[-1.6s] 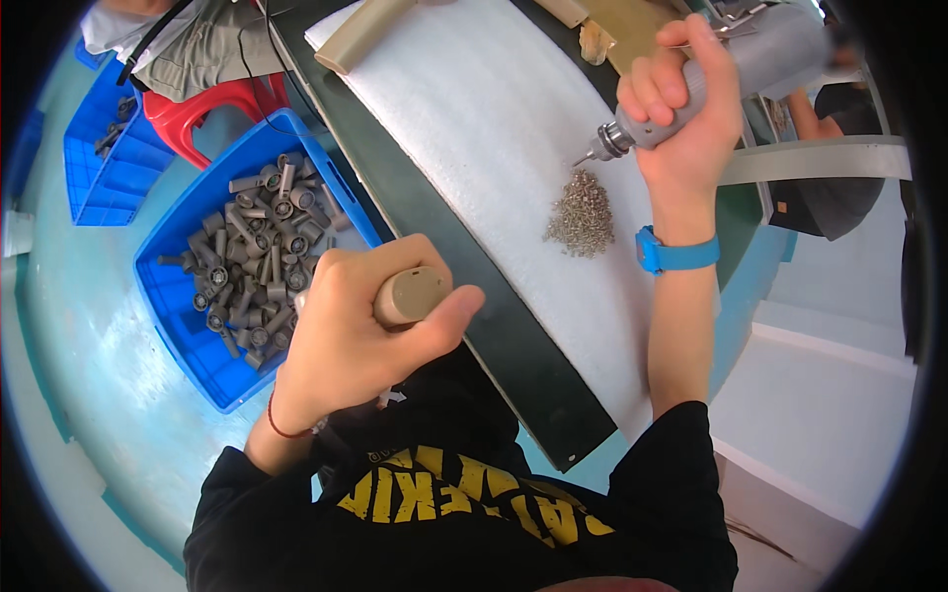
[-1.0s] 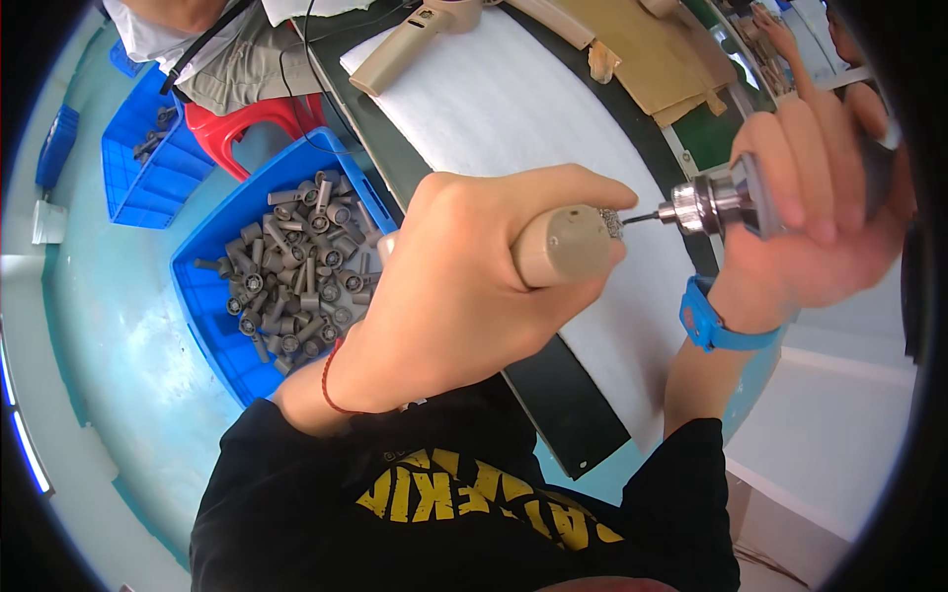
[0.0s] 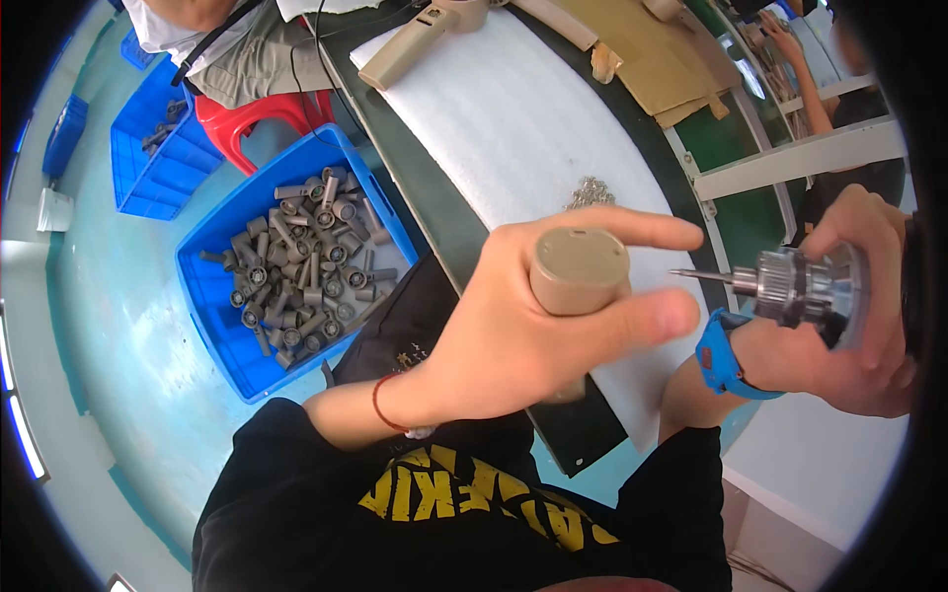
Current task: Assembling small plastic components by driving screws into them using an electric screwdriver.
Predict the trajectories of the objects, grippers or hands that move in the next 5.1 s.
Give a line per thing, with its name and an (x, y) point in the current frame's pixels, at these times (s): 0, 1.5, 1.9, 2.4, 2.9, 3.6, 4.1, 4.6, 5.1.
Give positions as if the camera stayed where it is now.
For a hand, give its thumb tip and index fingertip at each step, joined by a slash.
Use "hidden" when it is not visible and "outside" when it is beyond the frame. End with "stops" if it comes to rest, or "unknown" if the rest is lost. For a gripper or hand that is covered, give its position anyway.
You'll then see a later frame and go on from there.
grey electric screwdriver: (829, 293) hidden (877, 216) (885, 217) (891, 208) (883, 212) (637, 54) (778, 120) (818, 210)
beige handheld fan: (575, 289) (520, 264) (605, 96) outside outside hidden hidden hidden hidden
beige handheld fan: (551, 16) (551, 16) (551, 16) (551, 16) (551, 16) outside (349, 296) (479, 247) (548, 278)
left hand: (677, 288)/(656, 266) (602, 279)/(580, 268) (677, 84)/(659, 85) (604, 40)/(621, 39) outside outside (404, 273)/(391, 256) (576, 262)/(572, 193) (641, 304)/(648, 278)

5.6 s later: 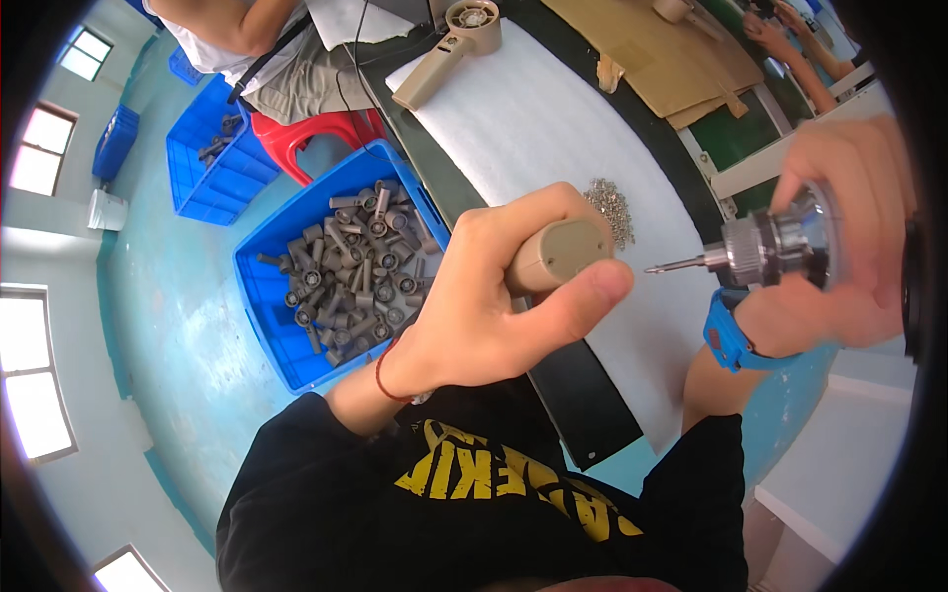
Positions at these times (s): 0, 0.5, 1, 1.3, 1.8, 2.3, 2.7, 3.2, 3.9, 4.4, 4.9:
grey electric screwdriver: (807, 241) (807, 228) (822, 256) (810, 260) (777, 273) (755, 264) (650, 152) (642, 69) (678, 64) (723, 160) (799, 259)
beige handheld fan: (551, 260) (536, 249) (564, 275) (574, 293) (572, 292) (574, 285) (464, 273) (452, 282) (476, 275) (507, 253) (528, 279)
left hand: (626, 281)/(602, 259) (595, 197)/(594, 251) (630, 304)/(619, 265) (637, 321)/(624, 313) (643, 320)/(631, 302) (649, 309)/(643, 292) (532, 266)/(517, 278) (519, 270)/(492, 277) (541, 270)/(526, 266) (585, 242)/(587, 208) (626, 263)/(627, 263)

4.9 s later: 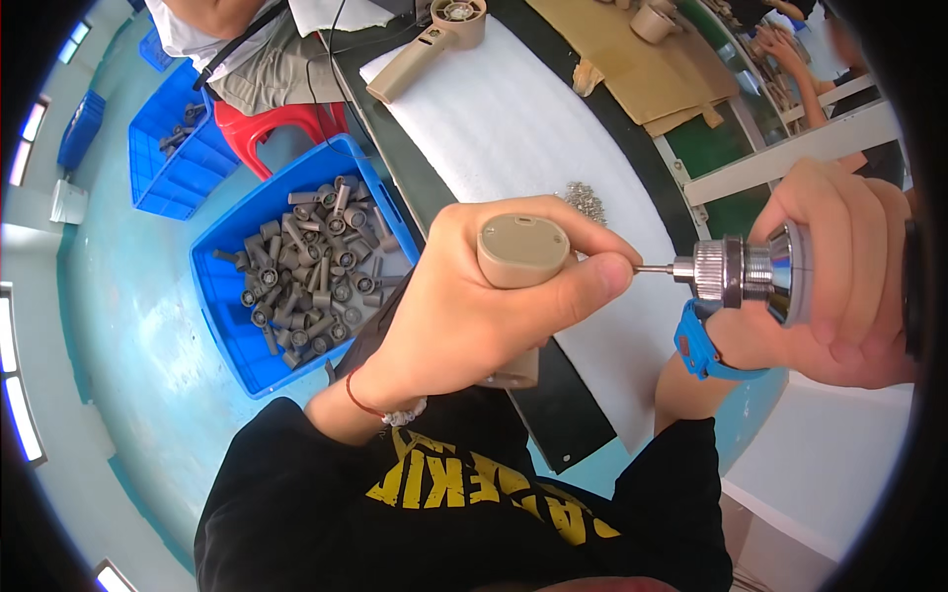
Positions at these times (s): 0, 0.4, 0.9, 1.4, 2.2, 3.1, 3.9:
grey electric screwdriver: (792, 274) (808, 302) (762, 301) (762, 314) (893, 260) (889, 183) (881, 191)
beige handheld fan: (515, 289) (534, 294) (513, 301) (525, 317) (544, 250) outside hidden
beige handheld fan: (428, 46) (428, 46) (428, 46) (428, 46) (428, 46) (428, 46) (385, 55)
left hand: (616, 272)/(613, 271) (629, 283)/(623, 274) (586, 313)/(570, 302) (607, 328)/(589, 316) (621, 278)/(615, 266) outside (405, 87)/(401, 19)
right hand: (901, 311)/(873, 263) (898, 327)/(866, 288) (873, 296)/(833, 278) (870, 308)/(822, 298) unknown

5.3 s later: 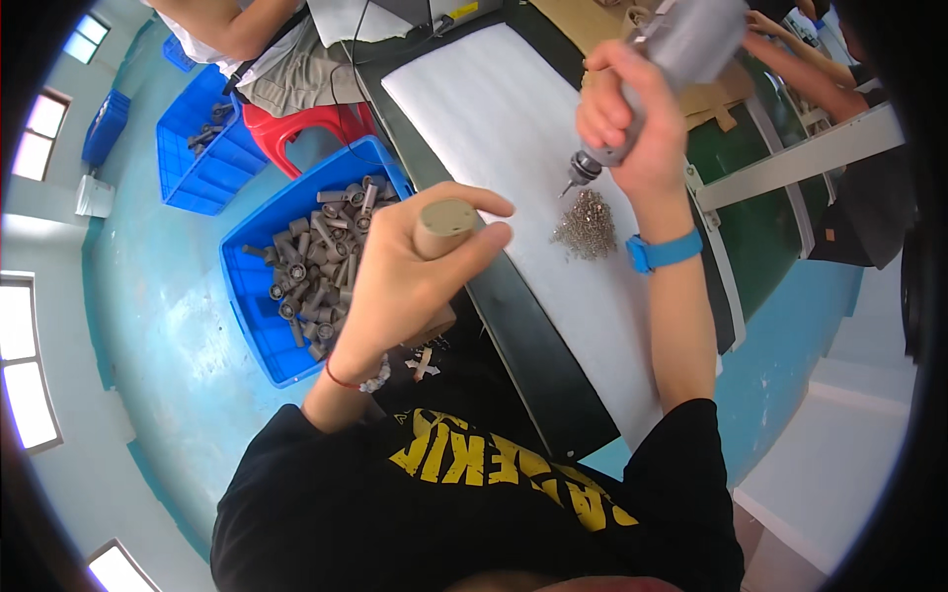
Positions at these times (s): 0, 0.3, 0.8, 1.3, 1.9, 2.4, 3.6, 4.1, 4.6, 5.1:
grey electric screwdriver: (659, 77) (774, 153) (873, 317) (805, 284) (810, 260) (810, 278) (770, 260) (813, 173) (683, 134) (687, 133)
beige handheld fan: (437, 263) (502, 251) (555, 311) (528, 261) (518, 267) (560, 292) (559, 284) (426, 281) (456, 279) (472, 284)
left hand: (504, 238)/(499, 220) (598, 233)/(592, 213) (656, 289)/(652, 291) (602, 266)/(586, 260) (554, 219)/(583, 244) (633, 313)/(594, 315) (641, 298)/(606, 299) (504, 283)/(482, 286) (511, 271)/(486, 284) (527, 285)/(501, 277)
right hand: (624, 49)/(588, 62) (857, 107)/(813, 84) unknown

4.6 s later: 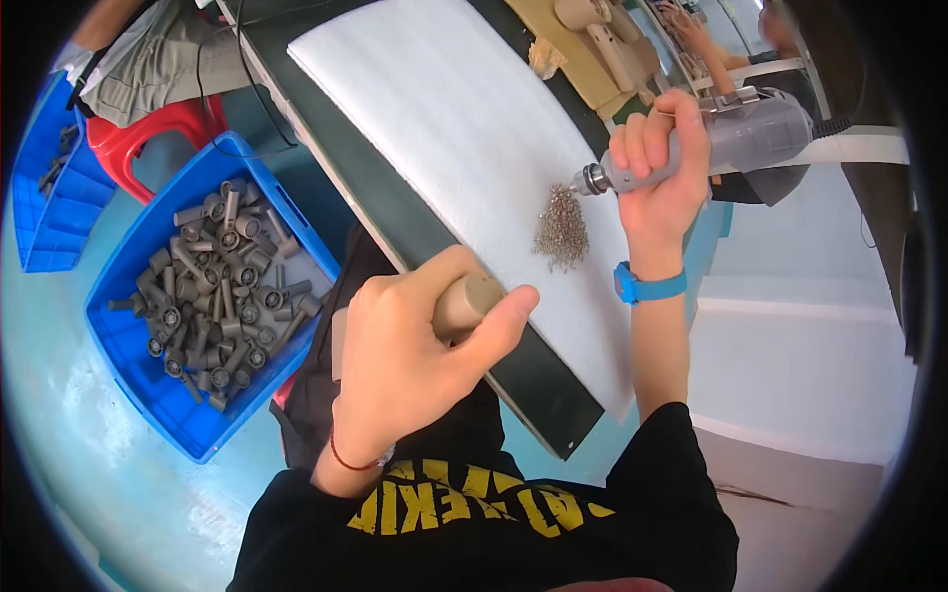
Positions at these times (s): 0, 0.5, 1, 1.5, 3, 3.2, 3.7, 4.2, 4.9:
grey electric screwdriver: (696, 145) (695, 142) (702, 155) (786, 249) (806, 302) (804, 312) (792, 300) (889, 292) (838, 205)
beige handheld fan: (430, 318) (444, 316) (448, 320) (564, 307) (530, 303) (539, 309) (541, 295) (539, 253) outside
left hand: (513, 300)/(476, 319) (518, 307)/(486, 303) (516, 308)/(500, 287) (630, 332)/(642, 250) (638, 330)/(602, 300) (639, 336)/(609, 305) (634, 327)/(612, 289) (622, 275)/(605, 241) outside
right hand: (686, 108)/(652, 100) (704, 101)/(672, 99) (720, 116)/(686, 108) (885, 255)/(872, 214) (875, 333)/(855, 334) (882, 347)/(863, 349) (886, 303)/(857, 311) unknown

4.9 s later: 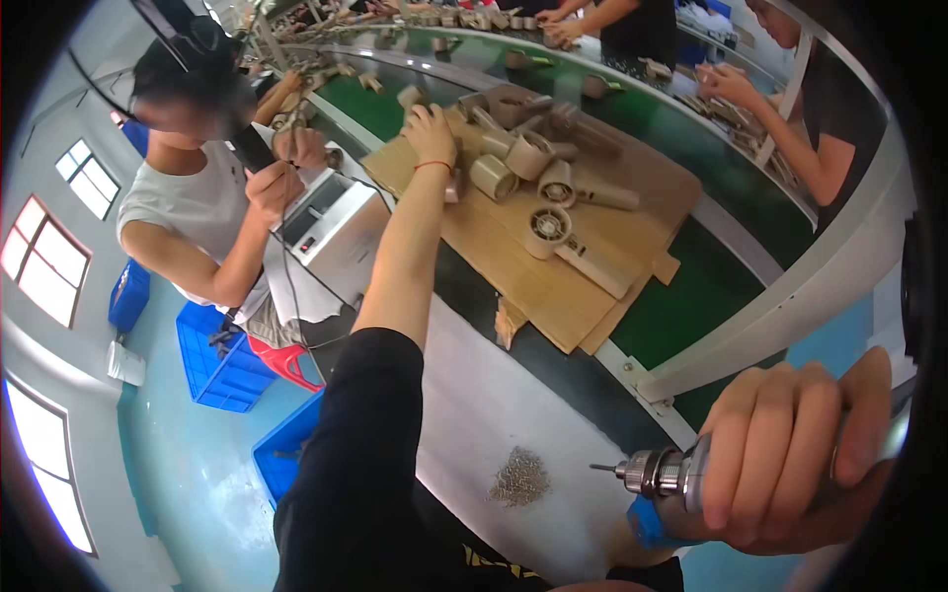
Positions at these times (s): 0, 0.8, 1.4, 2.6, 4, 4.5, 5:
grey electric screwdriver: (748, 474) (776, 552) (542, 411) (483, 590) hidden hidden outside
beige handheld fan: (575, 127) (553, 210) (402, 467) (511, 515) (477, 505) (508, 501) (513, 507)
left hand: (451, 121)/(443, 113) (572, 128)/(547, 117) (387, 526)/(392, 500) (459, 551)/(453, 539) (400, 498)/(442, 535) (485, 554)/(478, 543) (487, 564)/(484, 546)

